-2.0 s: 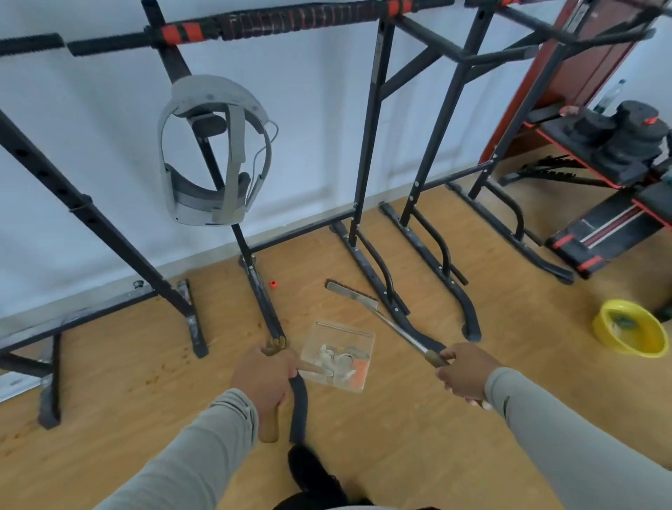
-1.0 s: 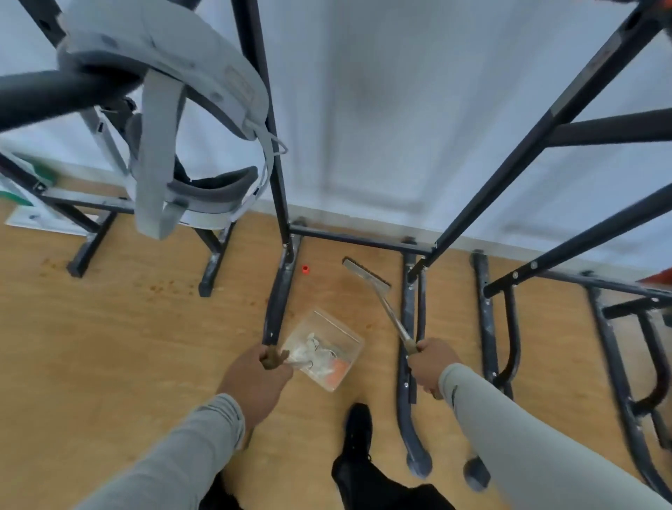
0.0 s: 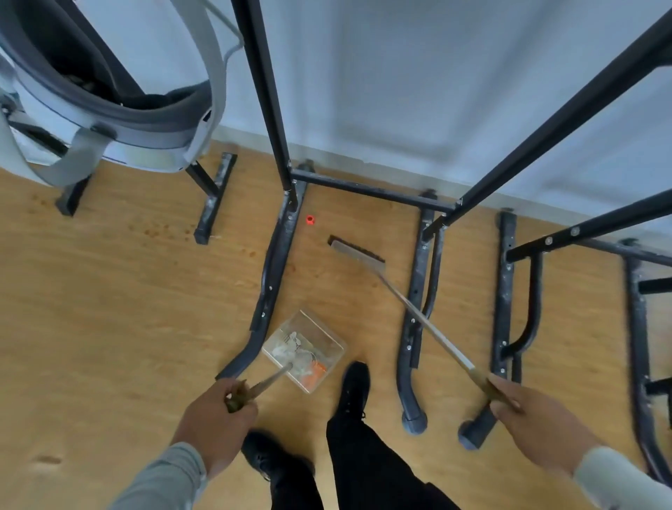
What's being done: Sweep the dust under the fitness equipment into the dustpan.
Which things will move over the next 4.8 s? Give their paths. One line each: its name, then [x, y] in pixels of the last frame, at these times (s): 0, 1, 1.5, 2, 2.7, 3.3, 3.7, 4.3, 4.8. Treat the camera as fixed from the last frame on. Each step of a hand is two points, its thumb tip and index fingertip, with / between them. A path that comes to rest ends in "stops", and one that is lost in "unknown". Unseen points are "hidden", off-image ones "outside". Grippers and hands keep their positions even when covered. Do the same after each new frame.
long-handled broom with metal shaft: [420, 317] [453, 341] [394, 474] [426, 451] outside outside outside outside outside
clear plastic dustpan with long handle: [303, 351] [300, 392] outside outside outside outside outside outside outside
left hand: [252, 402]/[251, 395] [231, 465]/[229, 459] outside outside outside outside outside outside outside
right hand: [496, 403]/[475, 385] [534, 426]/[511, 402] outside outside outside outside outside outside outside

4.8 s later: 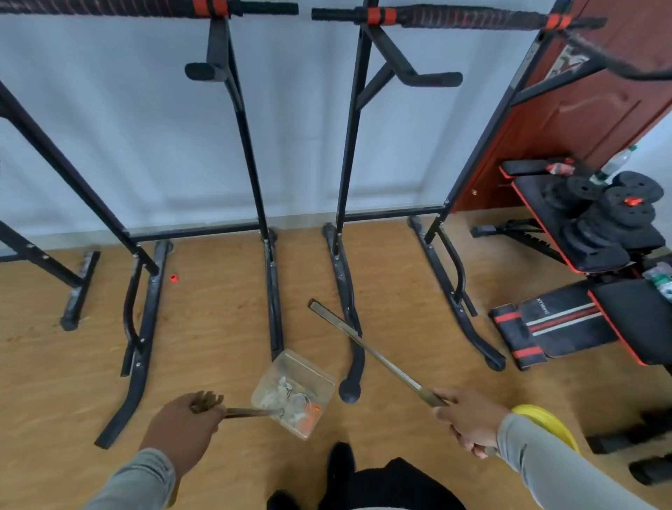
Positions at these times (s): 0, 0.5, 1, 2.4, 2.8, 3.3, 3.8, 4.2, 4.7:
long-handled broom with metal shaft: [382, 361] [435, 357] [489, 305] [447, 220] [454, 219] [439, 216] [483, 230] [458, 209] [499, 250]
clear plastic dustpan with long handle: [293, 395] [323, 387] [441, 344] [456, 253] [446, 252] [447, 252] stops
left hand: [224, 403]/[216, 417] [273, 389]/[266, 393] [384, 351]/[377, 357] [448, 265]/[443, 272] [446, 266]/[444, 267] stops
right hand: [446, 418]/[425, 406] [508, 415]/[496, 392] [548, 342]/[536, 331] [475, 231]/[462, 233] [495, 219]/[484, 222] [468, 225]/[460, 228] [540, 226]/[528, 224] [483, 224]/[482, 227] [553, 261]/[539, 260]

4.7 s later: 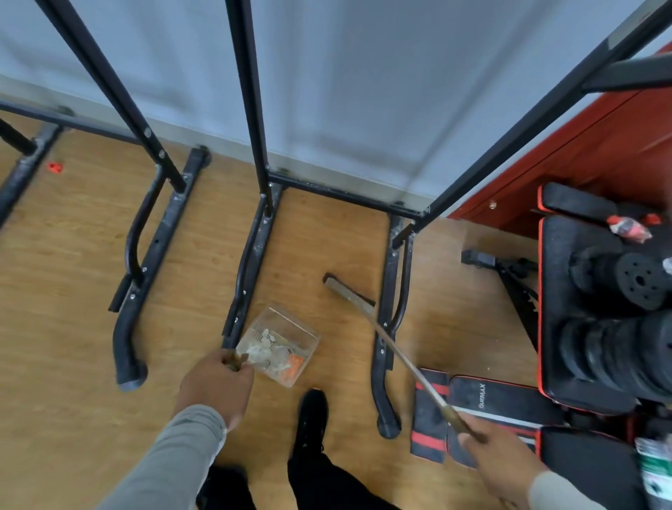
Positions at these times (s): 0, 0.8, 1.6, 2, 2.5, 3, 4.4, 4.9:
long-handled broom with metal shaft: [399, 353] [353, 347] [371, 329] [394, 312] [348, 372] [350, 357] [355, 380] [233, 461]
clear plastic dustpan with long handle: [277, 346] [267, 355] [266, 350] [269, 348] [259, 352] [266, 350] [238, 413] outside
left hand: [246, 361]/[243, 357] [243, 364]/[240, 361] [243, 358]/[241, 355] [246, 356]/[242, 352] [242, 358]/[239, 352] [245, 354]/[240, 346] [189, 466]/[185, 450] outside
right hand: [461, 431]/[447, 407] [405, 428]/[398, 406] [458, 375]/[450, 329] [450, 385]/[443, 367] [438, 447]/[418, 424] [386, 430]/[384, 399] [458, 460]/[433, 437] [396, 446]/[397, 442]

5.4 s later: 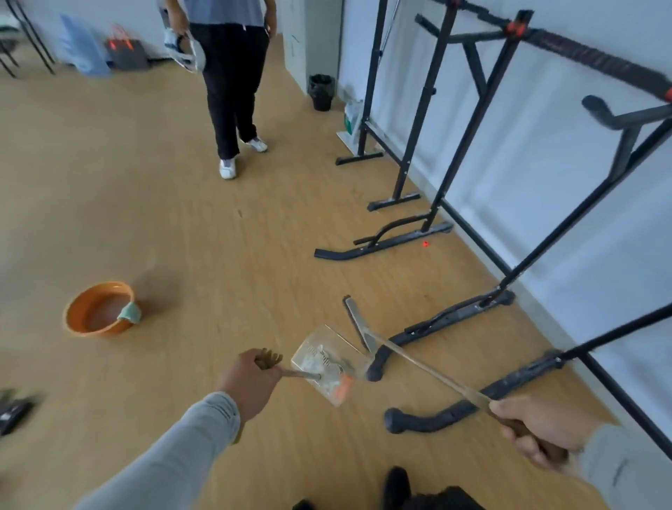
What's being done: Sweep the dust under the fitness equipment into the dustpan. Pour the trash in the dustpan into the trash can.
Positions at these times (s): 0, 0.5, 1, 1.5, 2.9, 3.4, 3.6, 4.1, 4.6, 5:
long-handled broom with metal shaft: [423, 367] [361, 261] [279, 201] [174, 148] [32, 70] [49, 51] [65, 43] [96, 24] [140, 13] [182, 6]
clear plastic dustpan with long handle: [330, 365] [296, 266] [218, 218] [121, 169] outside [16, 61] [32, 50] [72, 24] [127, 11] [172, 3]
left hand: [280, 369]/[277, 368] [243, 268]/[241, 274] [172, 225]/[172, 233] [84, 179]/[87, 184] outside outside [4, 50]/[6, 55] [48, 22]/[51, 26] [112, 9]/[113, 9] outside
right hand: [501, 416]/[517, 439] [393, 282]/[392, 291] [305, 207]/[303, 214] [203, 153]/[198, 151] [57, 70]/[54, 69] [70, 54]/[68, 55] [81, 45]/[82, 51] [102, 28]/[103, 32] [139, 20]/[138, 21] [179, 13]/[179, 15]

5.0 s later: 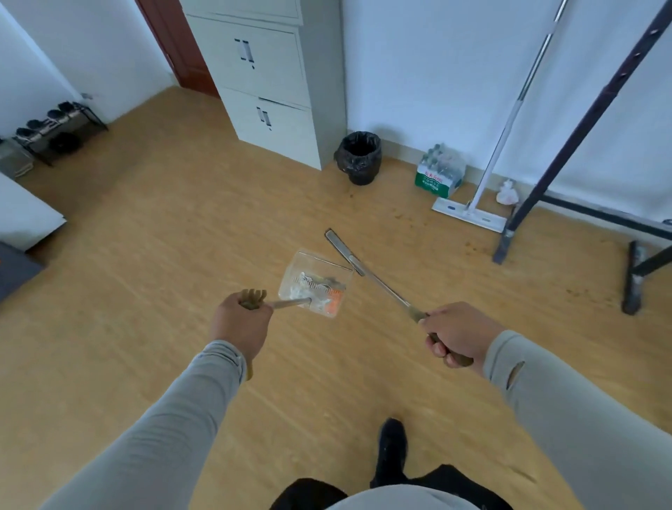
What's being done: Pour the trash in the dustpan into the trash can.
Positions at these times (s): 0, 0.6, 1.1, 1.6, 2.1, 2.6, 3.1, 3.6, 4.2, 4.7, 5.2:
long-handled broom with metal shaft: [385, 287] [340, 185] [347, 146] [383, 86] [373, 53] [350, 44] stops
clear plastic dustpan with long handle: [315, 285] [287, 178] [301, 135] [340, 68] [338, 32] [320, 32] [319, 23] [319, 23] [320, 27] stops
left hand: [268, 300]/[263, 297] [250, 182]/[249, 183] [272, 134]/[269, 136] [300, 56]/[299, 55] [297, 15]/[295, 16] [287, 22]/[286, 24] outside/[289, 12] [306, 6]/[298, 17] [299, 26]/[304, 26] [303, 30]/[306, 34] [305, 33]/[308, 37]
right hand: [425, 328]/[419, 332] [361, 212]/[357, 214] [363, 168]/[361, 171] [397, 113]/[392, 113] [376, 78]/[377, 78] [352, 64]/[353, 63] [353, 64]/[354, 61] [352, 65]/[351, 63] [358, 64]/[355, 62] [353, 65]/[350, 63] [352, 67]/[350, 65]

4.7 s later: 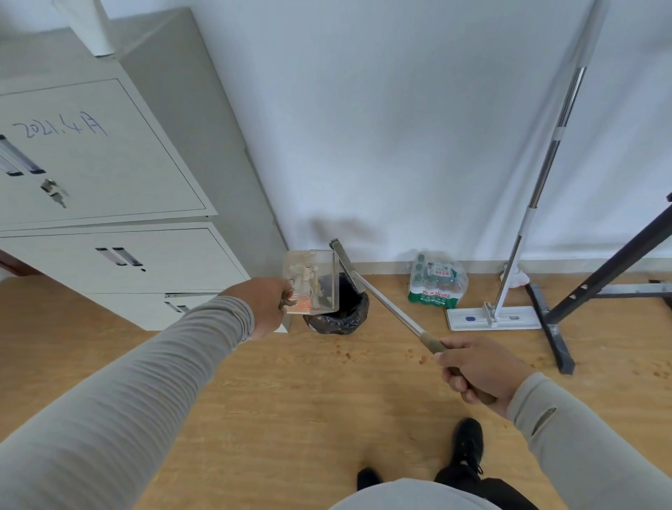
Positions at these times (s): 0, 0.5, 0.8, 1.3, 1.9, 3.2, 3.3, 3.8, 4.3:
long-handled broom with metal shaft: [393, 307] [393, 312] [396, 310] [392, 303] [399, 309] [419, 298] [426, 295] [444, 294] [438, 288]
clear plastic dustpan with long handle: [311, 282] [313, 284] [321, 279] [323, 272] [320, 276] [339, 266] [345, 264] [364, 266] [361, 260]
left hand: [281, 301]/[286, 302] [287, 303]/[291, 304] [294, 295]/[301, 299] [304, 296]/[310, 293] [297, 307]/[307, 297] [309, 313]/[323, 304] [315, 312]/[330, 303] [338, 312]/[349, 303] [336, 306]/[347, 298]
right hand: [438, 361]/[427, 354] [437, 365]/[427, 358] [435, 362]/[423, 356] [430, 360]/[418, 351] [440, 364]/[428, 353] [462, 350]/[450, 338] [470, 345]/[456, 334] [488, 344]/[474, 343] [479, 337]/[465, 334]

